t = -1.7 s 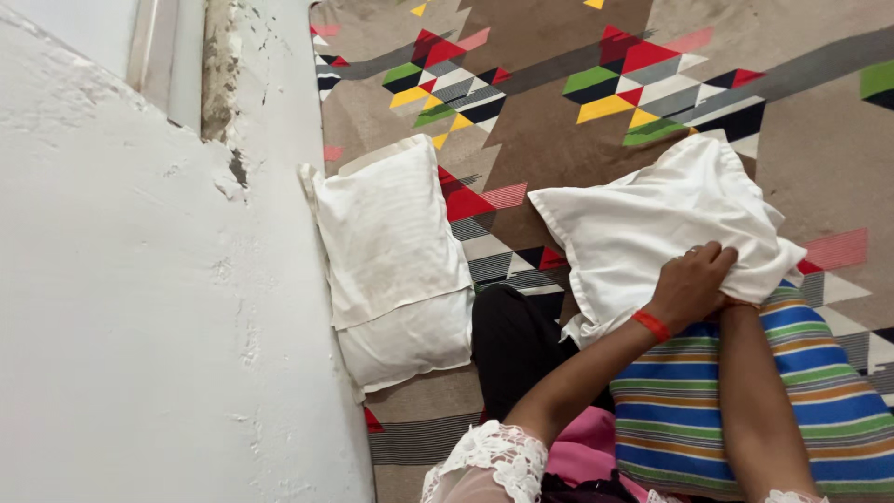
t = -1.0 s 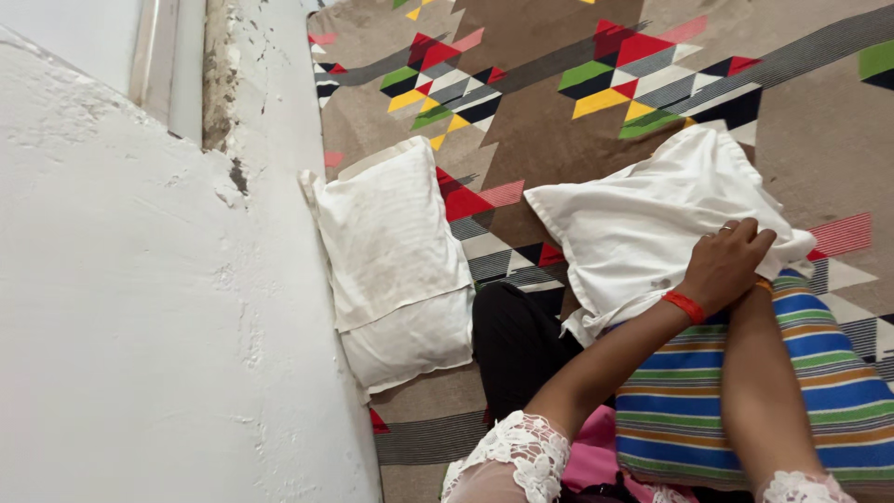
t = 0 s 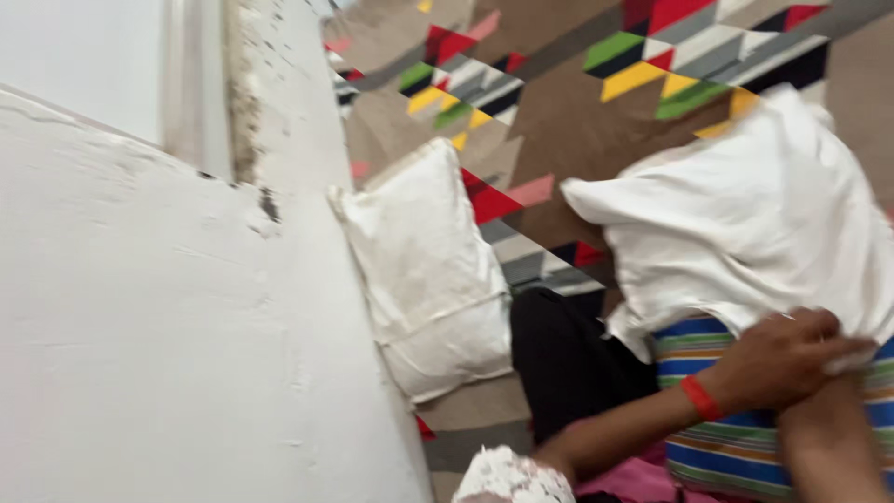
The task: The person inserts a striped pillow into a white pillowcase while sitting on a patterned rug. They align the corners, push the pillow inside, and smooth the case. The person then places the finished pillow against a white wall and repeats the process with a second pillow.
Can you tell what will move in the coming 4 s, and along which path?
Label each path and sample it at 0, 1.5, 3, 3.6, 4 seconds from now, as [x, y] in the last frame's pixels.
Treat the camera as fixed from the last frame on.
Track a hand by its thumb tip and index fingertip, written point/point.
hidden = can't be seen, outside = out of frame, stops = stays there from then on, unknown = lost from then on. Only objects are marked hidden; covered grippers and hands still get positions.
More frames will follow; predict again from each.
white pillowcase: [747, 231] [692, 217] [677, 227] [688, 216] [686, 199]
blue, green and orange striped pillow: [768, 412] [765, 380] hidden hidden hidden
left hand: [829, 366]/[856, 346] [596, 303]/[594, 308] [630, 347]/[628, 326] [752, 268]/[759, 241] [803, 282]/[827, 265]
right hand: [697, 253]/[699, 237] [634, 272]/[634, 257] unknown

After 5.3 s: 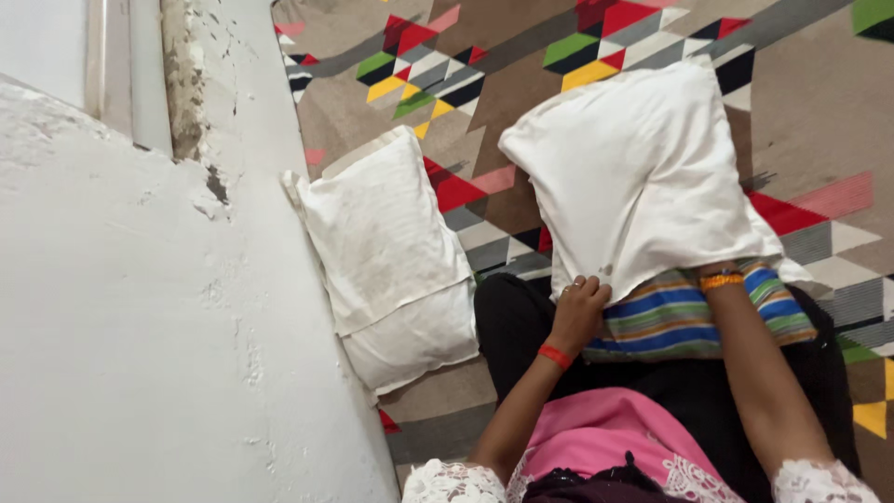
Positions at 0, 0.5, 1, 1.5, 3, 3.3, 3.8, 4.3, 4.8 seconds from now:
white pillowcase: [636, 179] [615, 186] [620, 194] [619, 201] [607, 126] [612, 134] [612, 127] [591, 70] [595, 77]
blue, green and orange striped pillow: hidden [651, 319] [673, 321] [655, 335] [616, 236] [624, 241] [627, 237] [602, 134] [616, 112]
left hand: [597, 303]/[603, 296] [531, 294]/[534, 290] [548, 240]/[521, 228] [558, 238]/[562, 237] [542, 232]/[544, 237] [547, 260]/[546, 261] [573, 251]/[583, 250] [608, 211]/[594, 185] [595, 230]/[597, 219]

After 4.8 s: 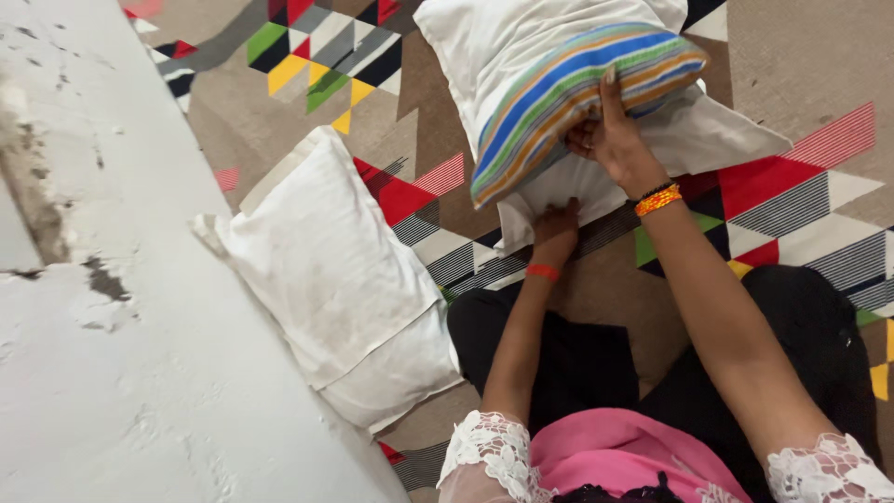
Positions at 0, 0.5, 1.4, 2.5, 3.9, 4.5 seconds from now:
white pillowcase: [545, 42] [563, 43] [563, 48] [580, 72] [562, 116] [566, 115]
blue, green and orange striped pillow: [580, 98] [584, 127] [585, 138] [605, 195] [575, 213] [572, 209]
left hand: [573, 215]/[574, 202] [572, 273]/[568, 273] [550, 155]/[563, 113] [595, 205]/[609, 187] [557, 265]/[564, 255] [566, 260]/[564, 253]
right hand: [615, 78]/[579, 97] [614, 118]/[584, 133] [609, 190]/[603, 169] [673, 246]/[670, 234] [575, 270]/[570, 256] [539, 237]/[527, 208]

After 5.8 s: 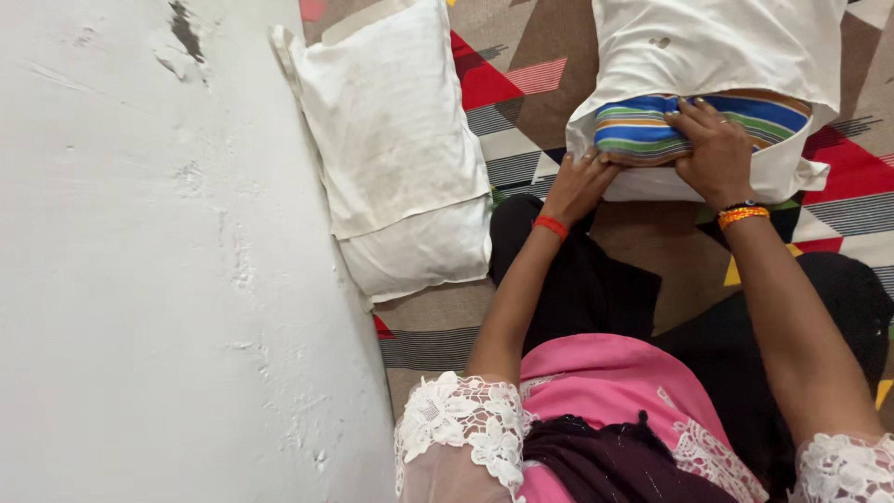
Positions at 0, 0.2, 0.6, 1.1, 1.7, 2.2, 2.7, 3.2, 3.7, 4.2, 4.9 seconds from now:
white pillowcase: [715, 49] [723, 47] [710, 60] [712, 64] [702, 46] [701, 49] [710, 50] [702, 73] [704, 58] [690, 42] [687, 45]
blue, green and orange striped pillow: [684, 126] [709, 107] [687, 139] [751, 57] [692, 89] [687, 103] [699, 82] [679, 135] [682, 138] [674, 111] hidden
left hand: [605, 174]/[617, 160] [622, 140]/[619, 129] [605, 160]/[611, 150] [620, 81]/[600, 59] [542, 151]/[530, 132] [555, 150]/[547, 158] [508, 176]/[497, 184] [507, 182]/[502, 175] [620, 213]/[629, 166] [620, 123]/[617, 110] [605, 85]/[613, 83]
right hand: [686, 150]/[669, 120] [674, 149]/[664, 114] [648, 188]/[637, 172] [801, 104]/[830, 82] [796, 177]/[812, 154] [777, 187]/[767, 186] [827, 221]/[830, 220] [824, 228]/[845, 221] [662, 228]/[683, 180] [727, 116]/[732, 121] [674, 153]/[671, 138]

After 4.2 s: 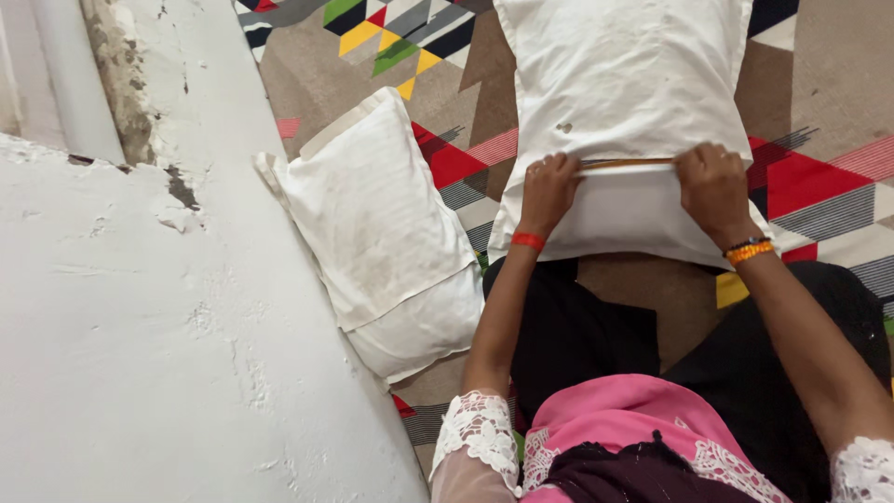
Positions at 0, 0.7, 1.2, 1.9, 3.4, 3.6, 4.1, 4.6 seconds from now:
white pillowcase: [629, 105] [626, 108] [631, 108] [625, 132] [625, 126] [627, 131] [622, 127] [619, 122]
left hand: [582, 180]/[577, 169] [562, 150]/[569, 147] [590, 155]/[592, 145] [592, 163]/[594, 162] [552, 191]/[555, 182] [547, 183]/[547, 178] [537, 176]/[536, 171] [519, 186]/[511, 179]
right hand: [678, 162]/[683, 165] [637, 200]/[631, 188] [609, 222]/[600, 188] [632, 184]/[646, 159] [700, 170]/[702, 161] [708, 165]/[711, 160] [697, 158]/[710, 153] [731, 146]/[735, 143]

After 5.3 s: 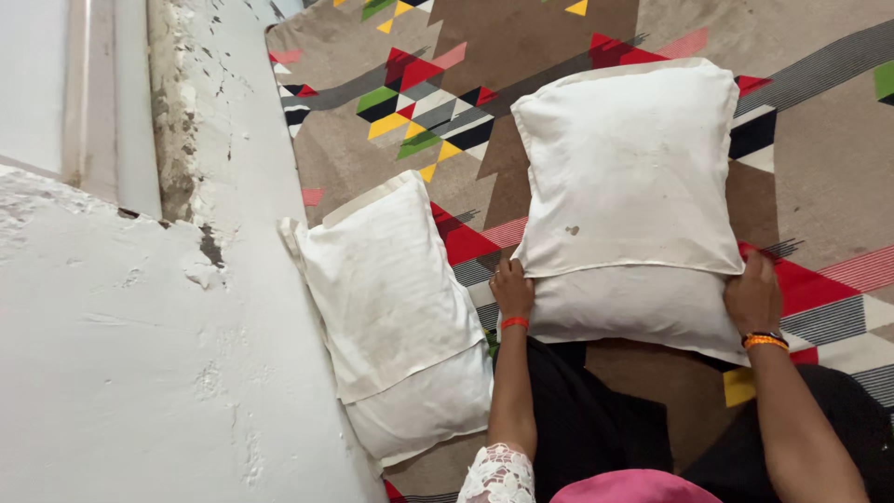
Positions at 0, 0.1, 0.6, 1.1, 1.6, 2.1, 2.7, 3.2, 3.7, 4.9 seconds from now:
white pillowcase: [631, 207] [631, 203] [624, 210] [622, 217] [626, 202] [633, 202] [626, 215] [607, 191] [610, 218] [624, 233]
left hand: [524, 276]/[516, 264] [520, 271]/[512, 260] [517, 274]/[506, 259] [490, 264]/[491, 264] [508, 265]/[493, 259] [526, 289]/[507, 285] [510, 273]/[508, 260] [593, 256]/[586, 228] [591, 287]/[589, 256] [566, 338]/[571, 337]
right hand: [738, 266]/[748, 247] [750, 271]/[748, 261] [728, 264]/[735, 234] [745, 263]/[745, 249] [734, 268]/[744, 257] [740, 318]/[740, 316] [763, 304]/[779, 283] [610, 249]/[623, 215] [615, 299]/[625, 266] [688, 352]/[674, 356]

